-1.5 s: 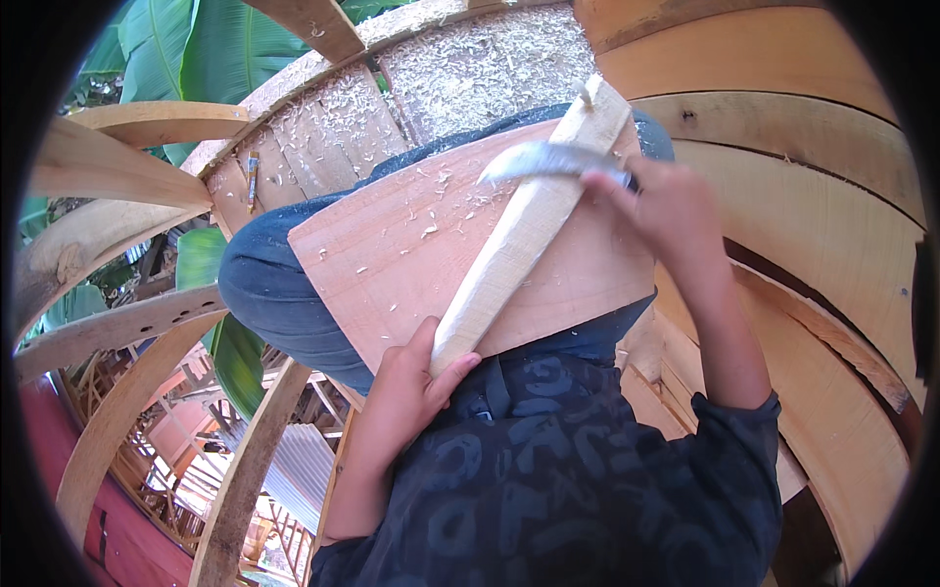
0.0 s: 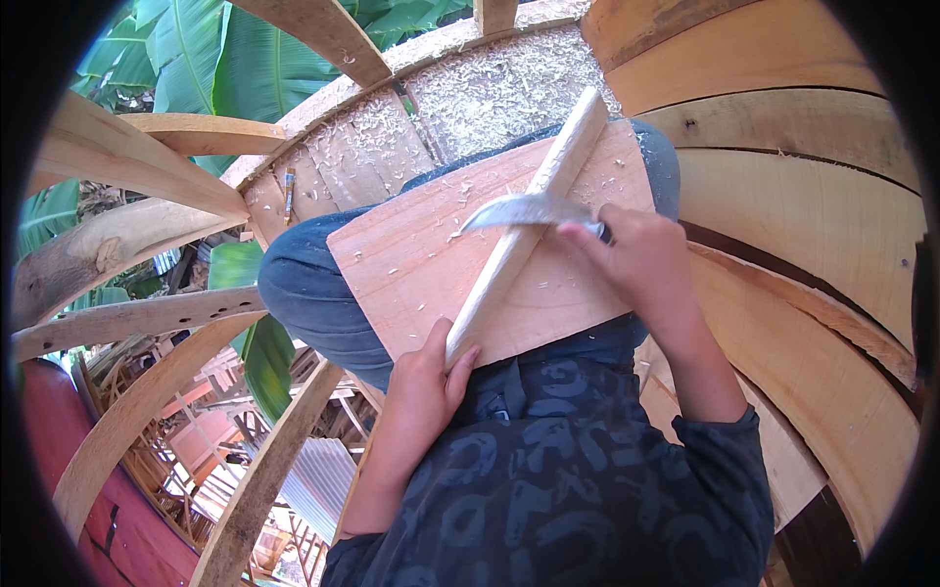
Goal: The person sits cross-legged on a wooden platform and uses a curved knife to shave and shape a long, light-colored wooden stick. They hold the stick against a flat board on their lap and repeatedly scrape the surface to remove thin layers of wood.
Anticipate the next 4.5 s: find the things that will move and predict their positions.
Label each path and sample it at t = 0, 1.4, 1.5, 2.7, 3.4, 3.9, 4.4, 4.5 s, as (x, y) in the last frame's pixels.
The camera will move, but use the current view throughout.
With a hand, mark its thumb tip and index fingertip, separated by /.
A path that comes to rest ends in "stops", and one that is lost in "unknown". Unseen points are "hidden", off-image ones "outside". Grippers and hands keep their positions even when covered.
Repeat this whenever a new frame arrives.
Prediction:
long light-colored wooden stick: (526, 230) (485, 209) (486, 212) (522, 245) stops
curved knife: (546, 211) (569, 160) (569, 164) (627, 227) (648, 218) (611, 250) (630, 225) (628, 233)
left hand: (475, 352)/(450, 332) (432, 339)/(406, 318) (428, 341)/(406, 318) (412, 354)/(421, 325) stops
right hand: (549, 245)/(605, 246) (586, 192)/(565, 206) (587, 196)/(567, 212) (634, 256)/(620, 284) (649, 241)/(635, 273) (632, 261)/(620, 294) (652, 246)/(642, 277) (634, 255)/(631, 284)

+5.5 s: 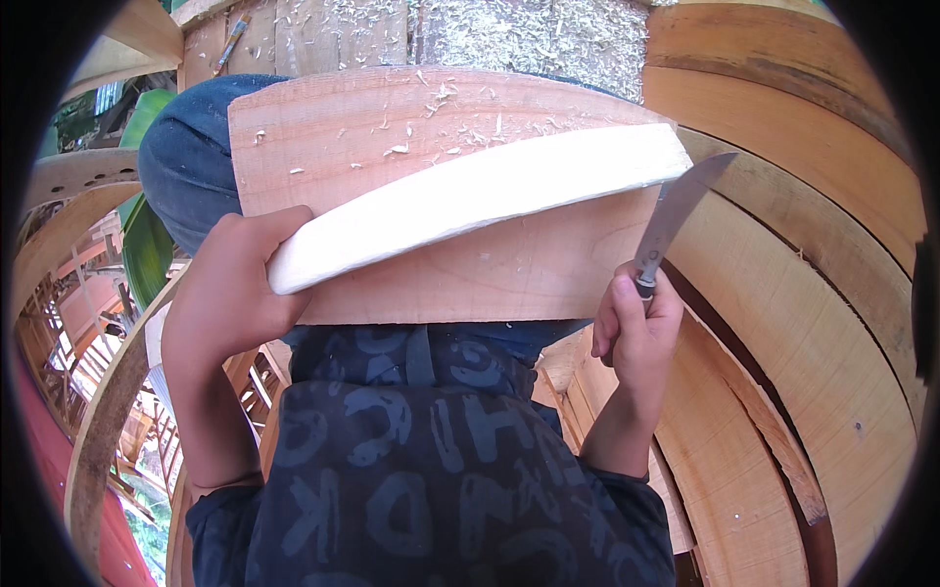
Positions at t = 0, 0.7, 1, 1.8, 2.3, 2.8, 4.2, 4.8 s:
long light-colored wooden stick: (473, 192) (509, 218) (491, 227) (469, 197) (462, 185) (456, 224) (484, 223) (478, 237)
curved knife: (655, 242) (519, 269) (660, 208) (651, 191) (534, 208) (532, 200) (585, 191) (581, 211)
left hand: (297, 281)/(305, 248) (391, 334)/(352, 309) (372, 343)/(343, 319) (386, 336)/(333, 314) (392, 333)/(342, 305) (390, 341)/(342, 314) (387, 366)/(360, 333) (389, 371)/(375, 332)
right hand: (620, 274)/(604, 284) (527, 295)/(572, 314) (620, 257)/(642, 296) (623, 226)/(659, 268) (536, 234)/(616, 261) (549, 229)/(618, 254) (582, 220)/(642, 250) (583, 243)/(650, 270)

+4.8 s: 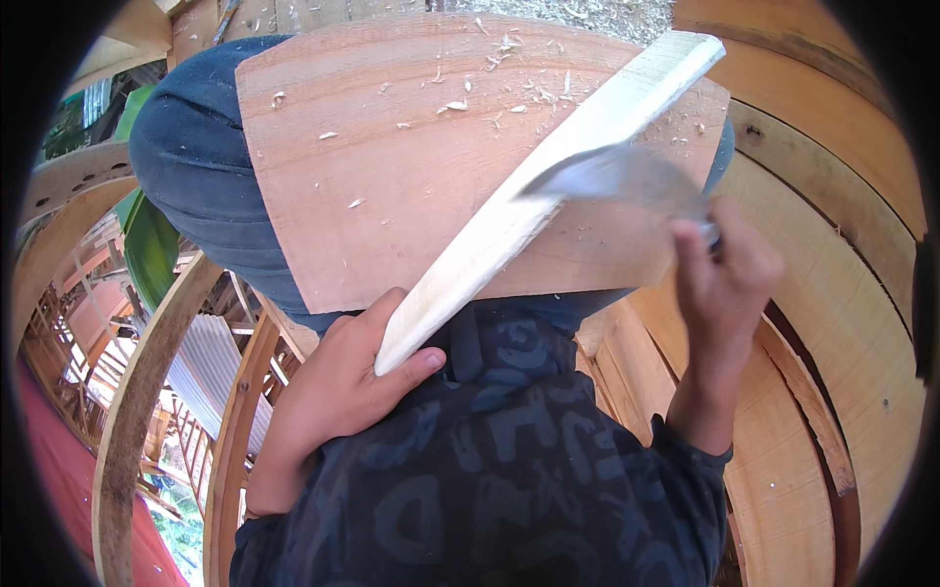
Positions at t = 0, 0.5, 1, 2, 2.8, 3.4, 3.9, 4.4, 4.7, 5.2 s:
long light-colored wooden stick: (526, 203) (530, 197) (526, 191) (527, 184) (511, 158) (518, 160) (511, 181) (505, 161) (507, 163) (504, 178)
curved knife: (640, 176) (793, 132) (736, 108) (643, 133) (635, 156) (591, 191) (753, 109) (642, 127) (602, 161) (734, 106)
left hand: (438, 355)/(416, 312) (434, 357)/(406, 318) (439, 352)/(409, 312) (436, 349)/(395, 317) (426, 326)/(354, 305) (424, 323)/(361, 301) (416, 339)/(357, 315) (428, 329)/(359, 300) (422, 333)/(360, 306) (420, 343)/(361, 315)
right hand: (648, 210)/(707, 239) (769, 161)/(772, 215) (710, 148)/(737, 202) (657, 158)/(699, 197) (645, 183)/(696, 218) (618, 206)/(677, 229) (732, 132)/(749, 181) (643, 160)/(694, 194) (624, 184)/(684, 213) (718, 133)/(738, 176)

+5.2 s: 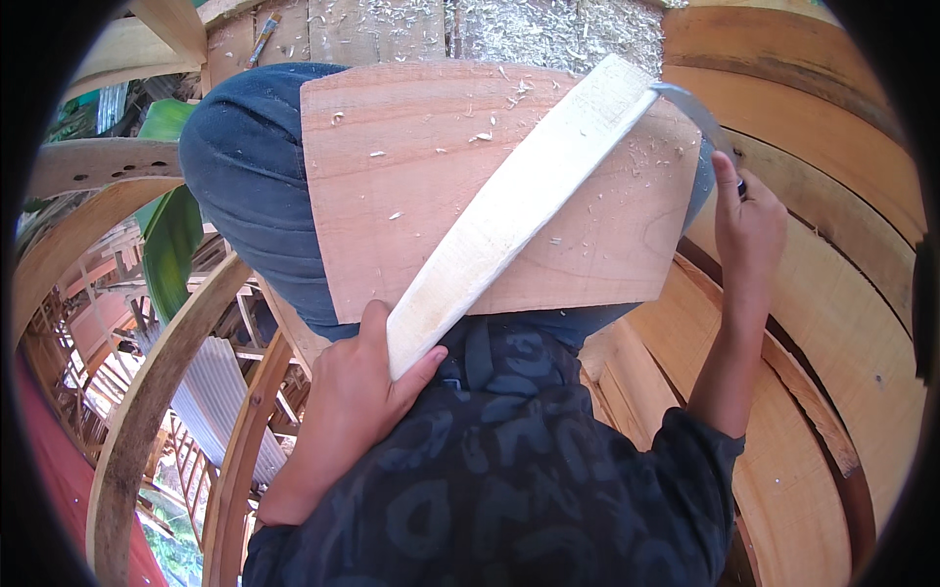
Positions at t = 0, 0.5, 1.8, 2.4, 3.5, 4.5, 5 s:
long light-colored wooden stick: (514, 203) (510, 201) (512, 193) (518, 198) (437, 186) (545, 4) outside
curved knife: (711, 129) (634, 150) (564, 222) (564, 214) (538, 178) (846, 113) (822, 205)
left hand: (440, 349)/(385, 325) (441, 346)/(386, 323) (440, 350)/(400, 326) (441, 358)/(404, 331) (392, 366)/(380, 341) (496, 217)/(506, 232) (424, 334)/(483, 312)
right hand: (697, 154)/(719, 192) (631, 180)/(681, 209) (572, 240)/(644, 246) (581, 238)/(651, 250) (540, 220)/(587, 234) (830, 163)/(797, 214) (787, 273)/(740, 285)

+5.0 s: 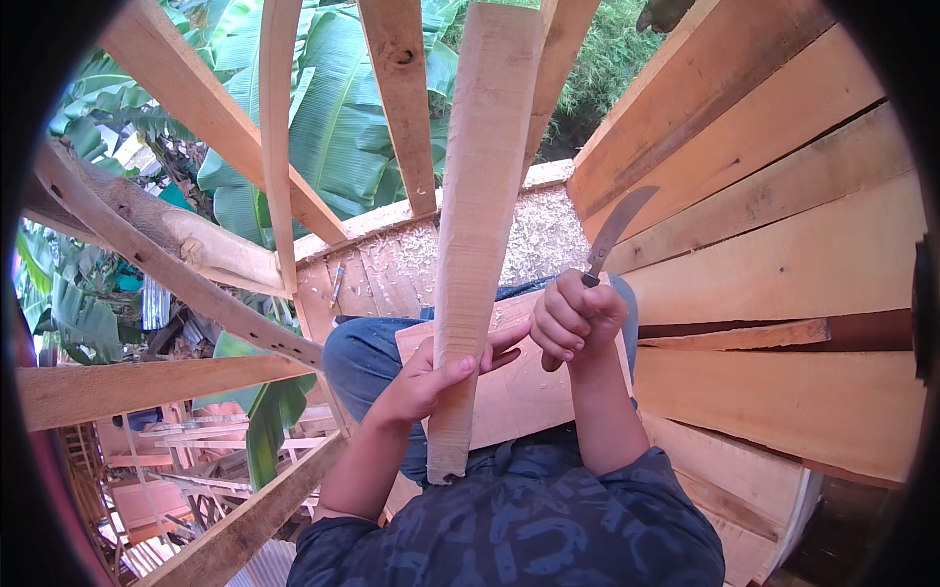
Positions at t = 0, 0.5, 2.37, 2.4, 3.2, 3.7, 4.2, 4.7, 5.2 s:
long light-colored wooden stick: (473, 242) (475, 256) (340, 340) (338, 341) (351, 341) (495, 317) (497, 322) (513, 323) (504, 309)
curved knife: (598, 257) (587, 255) (607, 304) (608, 304) (615, 304) (563, 292) (536, 265) (556, 253) (557, 276)
flat wooden board: (511, 370) (511, 370) (487, 366) (488, 366) (496, 360) stops
left hand: (473, 357)/(494, 363) (494, 311)/(497, 319) (378, 387)/(377, 381) (378, 387)/(376, 381) (385, 388)/(383, 388) (509, 359)/(500, 348) (514, 359)/(509, 358) (524, 362)/(519, 360) (522, 355)/(517, 343)
right hand: (592, 292)/(595, 313) (562, 285)/(576, 303) (586, 326)/(602, 337) (586, 326)/(602, 337) (598, 316)/(610, 333) (568, 306)/(583, 309) (560, 270)/(564, 268) (567, 262)/(578, 266) (540, 297)/(535, 306)

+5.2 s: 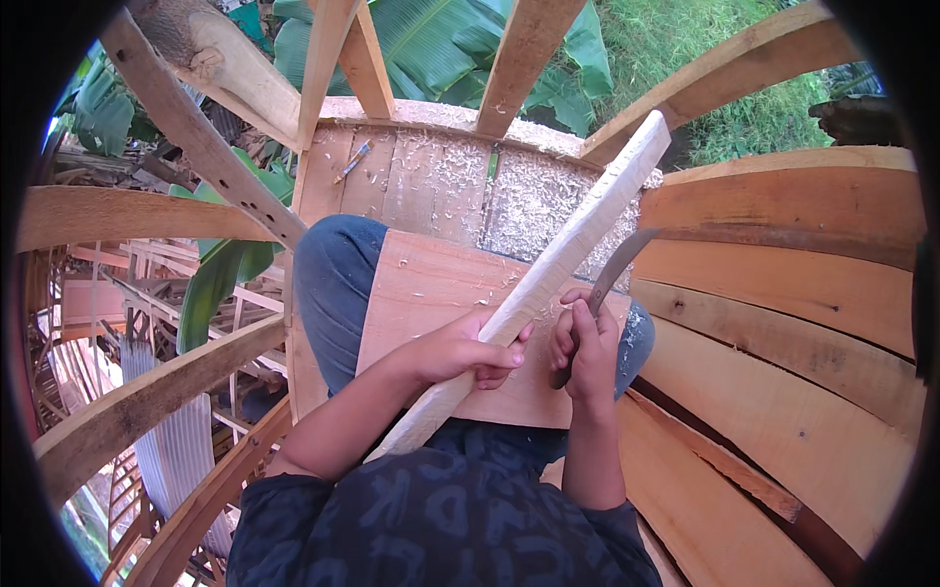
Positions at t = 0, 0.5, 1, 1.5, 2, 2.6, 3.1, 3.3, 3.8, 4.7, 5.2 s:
long light-colored wooden stick: (532, 293) (513, 152) (553, 115) (504, 178) (574, 241) (535, 279) (539, 285) (543, 290) (533, 280) (536, 299) (533, 309)
curved knife: (602, 288) (598, 327) (587, 357) (533, 371) (601, 356) (541, 330) (545, 323) (531, 338) (547, 330) (617, 301) (634, 291)
left hand: (524, 358)/(522, 338) (533, 287)/(544, 272) (593, 324)/(610, 299) (547, 274)/(514, 248) (470, 354)/(458, 319) (464, 381)/(442, 353) (469, 382)/(447, 356) (468, 386)/(450, 359) (466, 389)/(447, 359) (461, 399)/(445, 368) (450, 408)/(436, 375)
right hand: (573, 299)/(561, 304) (559, 348)/(556, 329) (539, 394)/(547, 368) (485, 394)/(500, 384) (598, 368)/(590, 384) (543, 375)/(553, 367) (565, 345)/(574, 353) (561, 357)/(572, 360) (588, 333)/(602, 338) (626, 327)/(632, 335) (635, 323)/(641, 334)

